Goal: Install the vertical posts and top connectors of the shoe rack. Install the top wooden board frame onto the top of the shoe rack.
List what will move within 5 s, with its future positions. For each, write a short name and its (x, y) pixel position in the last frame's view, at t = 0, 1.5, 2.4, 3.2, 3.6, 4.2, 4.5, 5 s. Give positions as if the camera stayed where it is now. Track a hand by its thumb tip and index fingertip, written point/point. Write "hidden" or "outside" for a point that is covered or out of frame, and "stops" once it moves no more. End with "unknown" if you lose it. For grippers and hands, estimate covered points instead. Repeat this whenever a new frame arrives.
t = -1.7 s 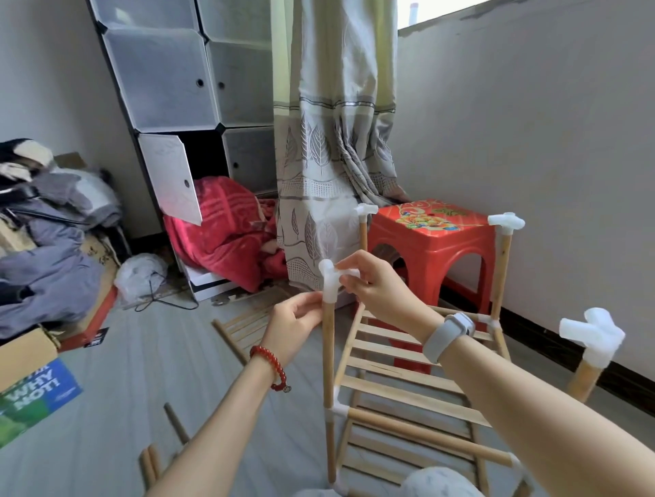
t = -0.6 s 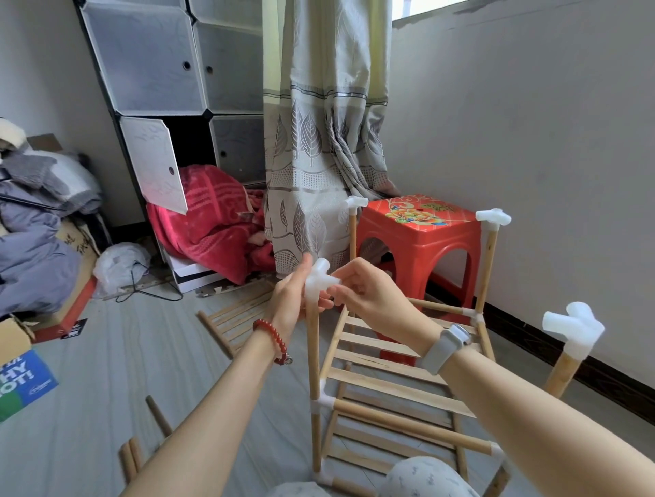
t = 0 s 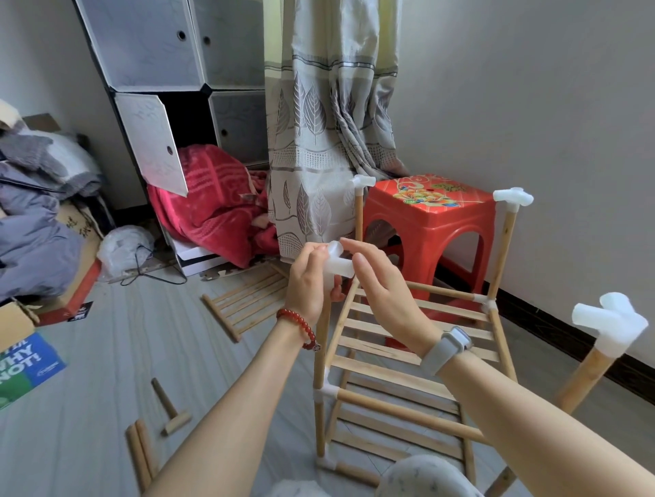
wooden shoe rack frame: (409, 364) (404, 361) (407, 347) stops
slatted wooden shelf panel: (249, 300) (249, 300) (249, 300) (248, 299) (241, 313) (197, 335) (169, 266) (148, 135)
white plastic corner connector: (336, 262) (330, 270) (320, 271) stops
left hand: (321, 245)/(338, 253) (317, 260)/(334, 270) (128, 342)/(131, 334) (214, 390)/(205, 363) (208, 385)/(206, 375) (187, 354)/(182, 345) (127, 301)/(119, 285) (40, 195)/(56, 190)
right hand: (354, 256)/(336, 240) (338, 270)/(328, 251) (197, 327)/(191, 327) (238, 338)/(242, 334) (227, 355)/(232, 358) (192, 378)/(196, 379) (195, 312)/(190, 314) (215, 187)/(204, 184)

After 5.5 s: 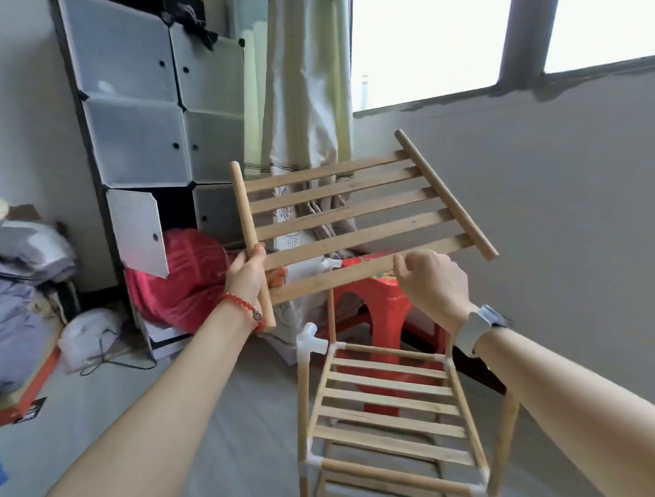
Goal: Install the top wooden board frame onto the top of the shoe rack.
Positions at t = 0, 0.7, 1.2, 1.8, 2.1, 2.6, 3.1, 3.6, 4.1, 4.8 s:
wooden shoe rack frame: (394, 415) (394, 415) (400, 430) (402, 433) (401, 435) (398, 437) (395, 440) (392, 439) (392, 438) (392, 428)
slatted wooden shelf panel: (353, 220) (415, 286) (423, 314) (402, 312) (406, 313) (408, 309) (403, 304) (395, 322) (400, 312) (397, 300)
white plastic corner connector: (309, 341) (309, 341) (320, 343) (307, 346) (308, 349) (309, 355) (307, 356) (312, 359) (309, 358) (309, 351)
left hand: (262, 243)/(265, 244) (329, 268)/(334, 276) (312, 294)/(328, 326) (290, 315)/(306, 338) (291, 316)/(303, 336) (315, 307)/(307, 332) (309, 305)/(308, 333) (311, 310)/(311, 340) (309, 308)/(308, 338) (304, 306)/(300, 332)
right hand: (401, 254)/(406, 279) (366, 317)/(376, 319) (379, 305)/(386, 309) (377, 323)/(364, 315) (376, 324)/(370, 321) (375, 326)/(372, 322) (374, 327)/(368, 321) (467, 299)/(469, 312) (499, 331)/(501, 357) (511, 316)/(492, 326)

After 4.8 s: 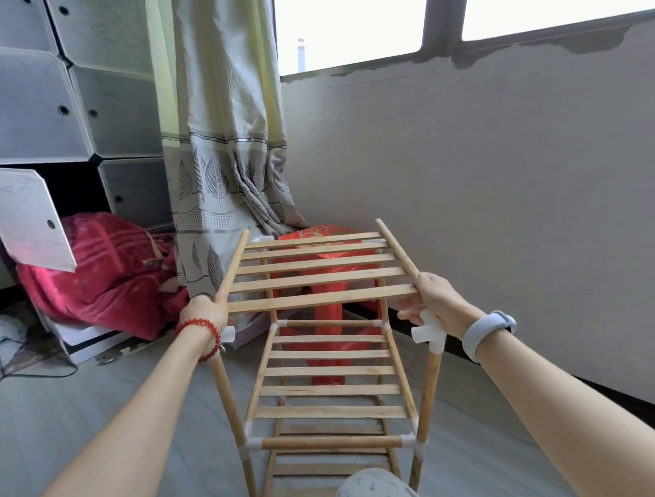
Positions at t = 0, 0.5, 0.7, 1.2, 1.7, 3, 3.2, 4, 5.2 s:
wooden shoe rack frame: (331, 389) (325, 387) (334, 387) (349, 381) (354, 382) (354, 387) (344, 386) (361, 403) (428, 403)
slatted wooden shelf panel: (319, 270) (312, 270) (308, 270) (316, 270) (317, 272) (326, 274) (333, 275) (361, 280) (425, 272)
white plastic corner connector: (226, 333) (202, 333) stops
left hand: (219, 286)/(218, 314) (281, 282)/(276, 269) (378, 303)/(372, 285) (389, 286)/(395, 271) (389, 291)/(398, 274) (389, 306)/(389, 292) (320, 278)/(322, 271) (351, 333)/(353, 319) (431, 316)/(433, 286)
right hand: (421, 273)/(405, 284) (412, 275)/(405, 291) (407, 277)/(396, 290) (427, 294)/(421, 300) (420, 309)/(416, 320) (435, 293)/(425, 288) (391, 301)/(386, 299) (398, 299)/(393, 300) (510, 323)/(481, 295)

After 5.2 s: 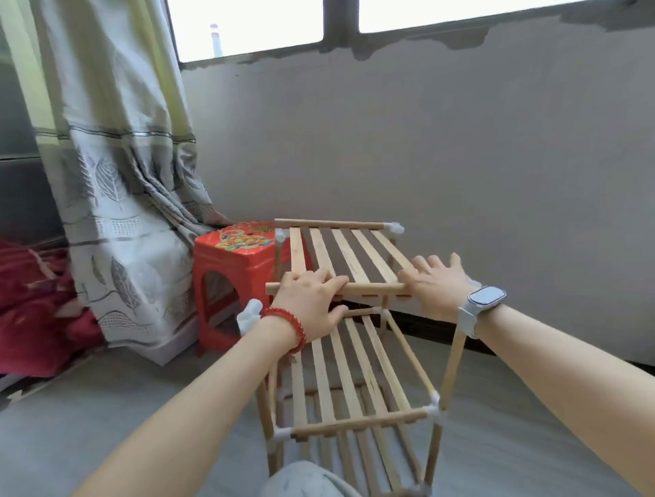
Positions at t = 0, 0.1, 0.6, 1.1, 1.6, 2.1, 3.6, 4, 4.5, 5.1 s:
wooden shoe rack frame: (353, 379) (366, 376) (362, 377) (365, 380) (366, 382) (368, 381) (353, 347) (339, 363) (329, 374) (330, 370)
slatted wooden shelf panel: (343, 256) (349, 256) (368, 261) (372, 263) (369, 265) (370, 265) (373, 257) (348, 262) (339, 270) (344, 267)
left hand: (349, 297)/(350, 268) (355, 295)/(351, 263) (295, 332)/(295, 299) (289, 328)/(281, 327) (297, 325)/(296, 319) (303, 312)/(307, 300) (283, 246)/(283, 249) (237, 268)/(241, 268) (222, 280)/(224, 272) (239, 258)/(242, 282)
right hand: (420, 293)/(396, 272) (415, 303)/(397, 266) (316, 299)/(307, 288) (322, 312)/(308, 300) (319, 322)/(306, 301) (321, 309)/(328, 309) (345, 276)/(330, 266) (333, 284)/(299, 267) (316, 291)/(289, 277) (320, 289)/(291, 275)

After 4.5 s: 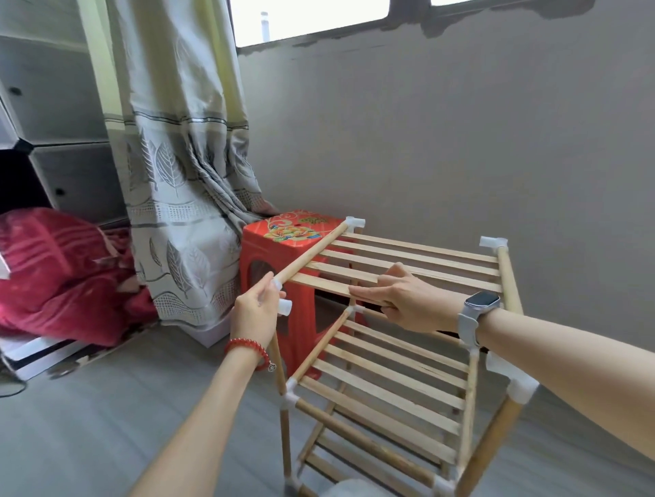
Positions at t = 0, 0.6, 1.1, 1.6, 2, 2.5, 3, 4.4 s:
wooden shoe rack frame: (384, 395) (385, 389) (383, 388) (386, 385) (387, 385) (385, 387) (381, 385) (411, 384)
slatted wooden shelf panel: (399, 277) (406, 275) (409, 274) (411, 271) (411, 273) (415, 273) (411, 274) (432, 270)
left hand: (271, 279)/(272, 269) (288, 255)/(290, 281) (297, 262)/(297, 277) (284, 258)/(297, 276) (282, 261)/(291, 273) (298, 257)/(304, 266) (290, 259)/(298, 266) (290, 295)/(291, 277)
right hand: (372, 299)/(342, 281) (377, 298)/(346, 279) (384, 296)/(355, 276) (389, 296)/(358, 277) (390, 298)/(359, 277) (392, 299)/(361, 278) (389, 298)/(359, 280) (334, 307)/(344, 303)

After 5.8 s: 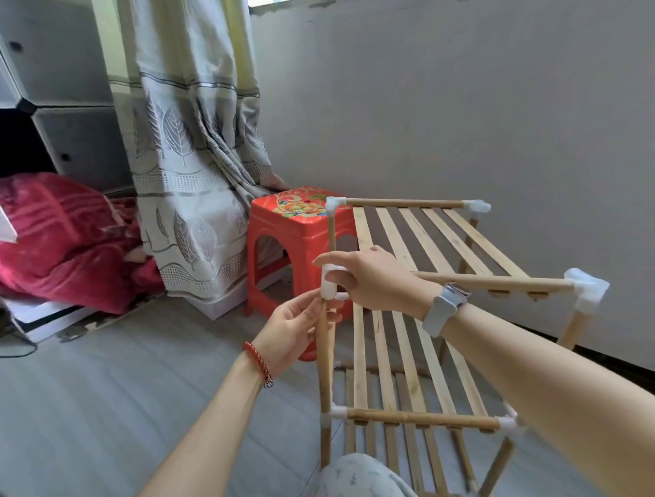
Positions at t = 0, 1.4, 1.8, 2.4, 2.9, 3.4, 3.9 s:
wooden shoe rack frame: (414, 369) (417, 365) (423, 366) (399, 364) (301, 371) (213, 376) (204, 345)
slatted wooden shelf panel: (430, 243) (426, 245) (426, 253) (389, 245) (297, 245) (183, 241) (176, 231)
white plastic corner connector: (586, 289) (586, 289) (586, 289) (479, 299) (394, 307) (87, 324) (77, 292)
left hand: (322, 300)/(339, 292) (339, 257)/(345, 274) (334, 273)/(333, 293) (293, 263)/(285, 285) (183, 252)/(174, 267) (116, 271)/(134, 278) (76, 277)/(101, 278)
right hand: (325, 265)/(309, 254) (436, 256)/(444, 281) (444, 275)/(445, 294) (511, 254)/(502, 259) (388, 270)/(377, 271) (171, 298)/(159, 296) (286, 224)/(288, 225)

